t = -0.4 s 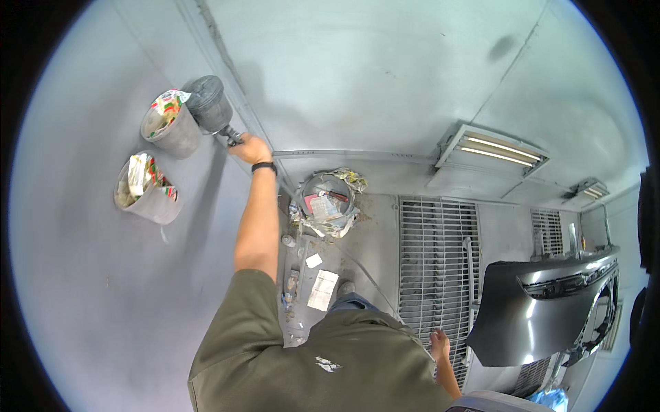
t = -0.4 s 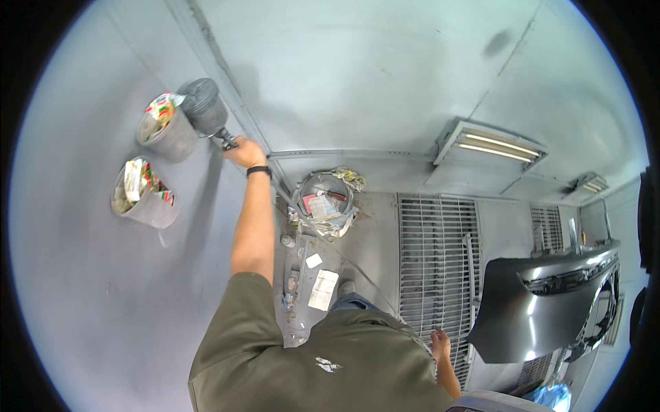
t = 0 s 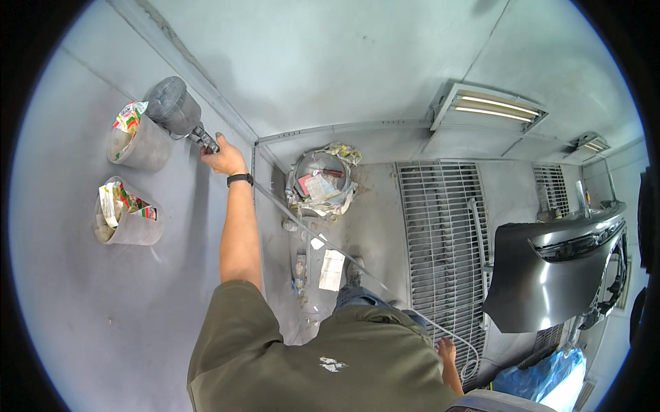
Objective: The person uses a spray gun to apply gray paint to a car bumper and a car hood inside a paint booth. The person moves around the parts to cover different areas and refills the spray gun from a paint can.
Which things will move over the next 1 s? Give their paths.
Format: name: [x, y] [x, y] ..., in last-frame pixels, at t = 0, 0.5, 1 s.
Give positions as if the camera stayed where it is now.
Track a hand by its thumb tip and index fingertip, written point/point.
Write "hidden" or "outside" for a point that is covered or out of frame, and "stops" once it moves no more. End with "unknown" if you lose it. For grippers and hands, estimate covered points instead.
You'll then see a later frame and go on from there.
left hand: [218, 134]/[205, 146] [299, 233]/[284, 221] [326, 263]/[322, 260]
right hand: [439, 339]/[439, 338] [416, 342]/[418, 338] [406, 371]/[406, 368]

